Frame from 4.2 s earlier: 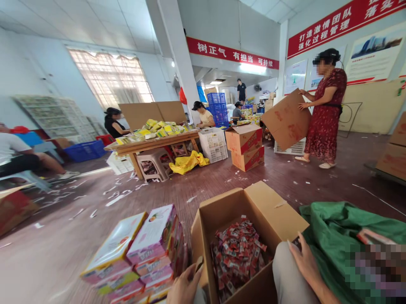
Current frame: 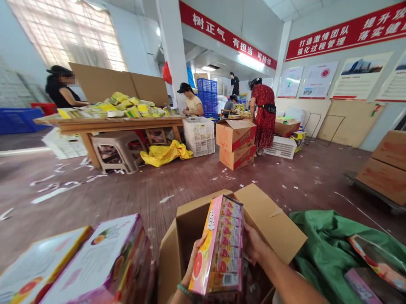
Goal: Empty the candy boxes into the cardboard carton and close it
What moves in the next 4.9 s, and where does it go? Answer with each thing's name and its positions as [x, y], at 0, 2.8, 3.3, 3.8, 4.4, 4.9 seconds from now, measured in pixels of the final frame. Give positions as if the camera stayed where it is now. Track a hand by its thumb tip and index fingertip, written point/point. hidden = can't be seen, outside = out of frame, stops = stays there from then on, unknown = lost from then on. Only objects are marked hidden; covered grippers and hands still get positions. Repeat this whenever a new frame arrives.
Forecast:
pink and yellow grapefruit candy box: [219, 245] hidden [216, 232] [221, 231] [224, 229] [336, 210]

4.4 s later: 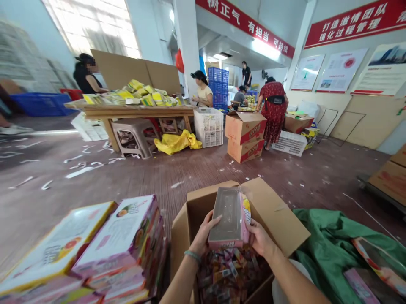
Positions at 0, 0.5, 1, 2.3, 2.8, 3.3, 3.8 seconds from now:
pink and yellow grapefruit candy box: [229, 218] [343, 211] [356, 232] stops
green and pink guava candy box: hidden hidden outside outside hidden [218, 221] [227, 215]
left hand: [223, 217]/[220, 212] [173, 240]/[172, 239] outside outside unknown
right hand: [245, 223]/[242, 221] [341, 217]/[344, 220] [305, 247]/[308, 238] [295, 253]/[307, 263] [265, 252]/[266, 243] [240, 215]/[237, 223] [247, 204]/[245, 212]

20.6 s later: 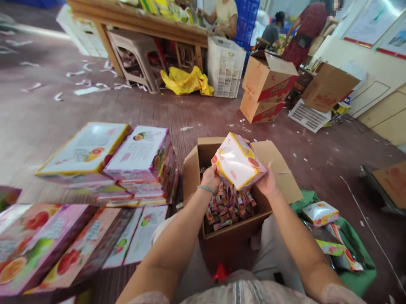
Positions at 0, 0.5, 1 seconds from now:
pink and yellow grapefruit candy box: [239, 161] [238, 167] [242, 171]
left hand: [218, 164]/[218, 159] [218, 159]/[215, 161] [212, 149]/[218, 154]
right hand: [265, 157]/[249, 160] [255, 176]/[261, 169] [253, 195]/[255, 178]

